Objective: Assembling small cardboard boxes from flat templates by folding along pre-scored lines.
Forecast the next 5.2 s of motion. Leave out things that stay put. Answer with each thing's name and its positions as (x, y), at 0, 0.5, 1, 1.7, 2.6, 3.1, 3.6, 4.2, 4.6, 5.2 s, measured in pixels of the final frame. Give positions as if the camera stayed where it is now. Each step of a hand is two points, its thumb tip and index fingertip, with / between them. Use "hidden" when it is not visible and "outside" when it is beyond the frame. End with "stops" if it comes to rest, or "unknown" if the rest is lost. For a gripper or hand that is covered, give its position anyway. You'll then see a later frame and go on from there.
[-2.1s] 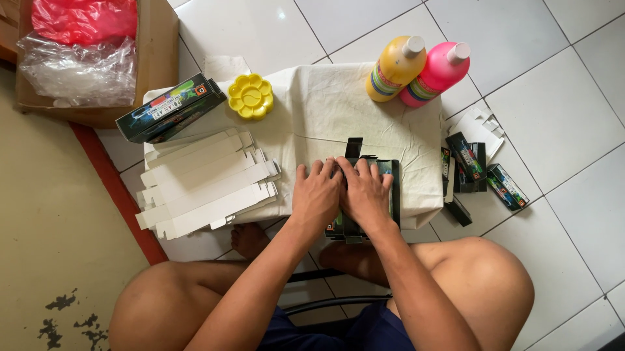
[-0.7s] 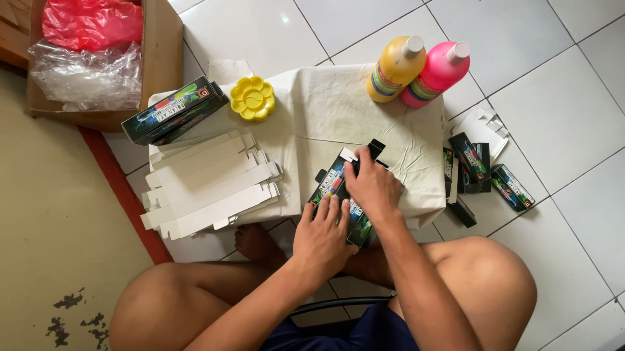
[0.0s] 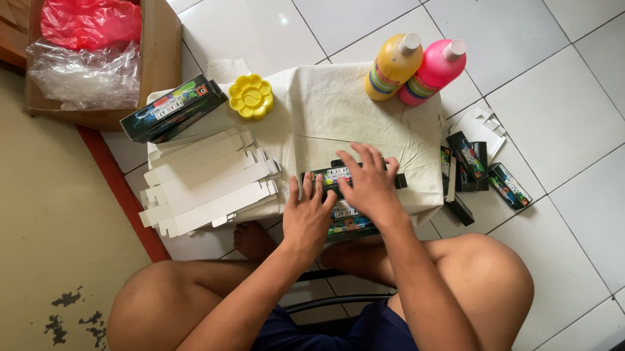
left hand: (329, 223)/(328, 196) (325, 209)/(322, 183) (321, 205)/(322, 170) (326, 190)/(330, 164) (329, 181)/(335, 160) stops
right hand: (343, 179)/(339, 152) (336, 190)/(339, 162) (339, 184)/(342, 167) (349, 195)/(337, 168) (338, 202)/(342, 163) (337, 201)/(343, 163) (336, 198)/(342, 162) (336, 196)/(344, 162) (335, 190)/(344, 161) (334, 191)/(342, 161)

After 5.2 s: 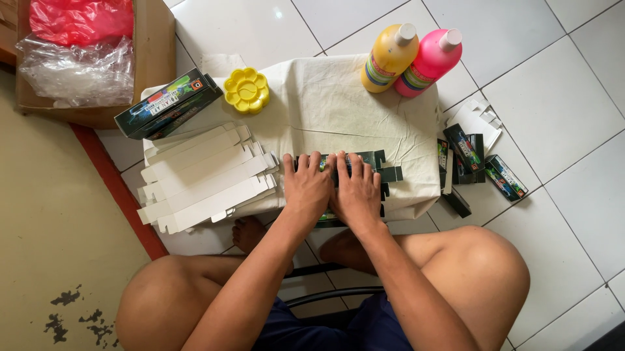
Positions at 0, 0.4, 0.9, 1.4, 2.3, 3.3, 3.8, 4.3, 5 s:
left hand: (328, 176)/(331, 158) (327, 174)/(332, 155) (325, 175)/(331, 157) (327, 175)/(331, 154) (339, 264)/(337, 214) (350, 214)/(345, 175) (347, 208)/(341, 175) (344, 200)/(345, 159) (347, 202)/(345, 158)
right hand: (332, 185)/(339, 155) (334, 188)/(336, 157) (329, 183)/(339, 156) (331, 184)/(339, 155) (339, 170)/(357, 154) (360, 180)/(370, 155) (352, 179)/(350, 149) stops

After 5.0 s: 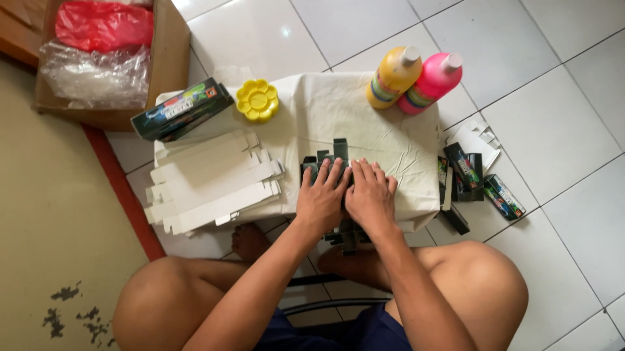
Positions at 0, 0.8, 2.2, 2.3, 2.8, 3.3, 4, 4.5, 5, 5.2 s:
left hand: (348, 212)/(349, 170) (344, 210)/(349, 171) (351, 221)/(346, 180) (345, 206)/(343, 181) (336, 198)/(335, 179) (331, 193)/(340, 169) (332, 193)/(339, 170) (330, 189)/(339, 171) (333, 199)/(340, 173) (331, 192)/(336, 164)
right hand: (354, 189)/(353, 163) (354, 189)/(353, 162) (355, 169)/(354, 152) (351, 171)/(351, 146) (350, 170)/(351, 147) (343, 197)/(344, 167) (342, 195)/(347, 167) stops

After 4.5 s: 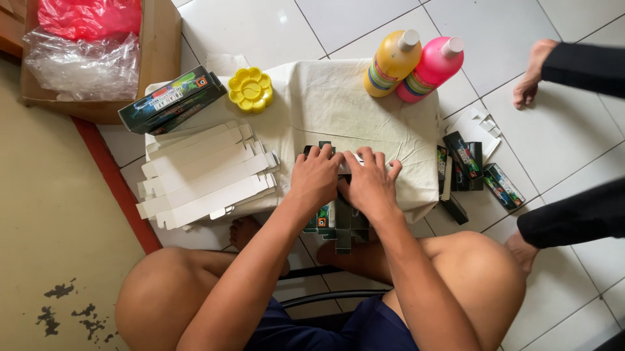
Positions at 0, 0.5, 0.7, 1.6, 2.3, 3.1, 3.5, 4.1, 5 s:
left hand: (327, 180)/(336, 162) (330, 190)/(337, 163) (328, 183)/(334, 155) (334, 178)/(331, 163) (337, 181)/(333, 155) (336, 183)/(333, 155) (327, 180)/(318, 144) (328, 177)/(326, 165) (334, 209)/(332, 171)

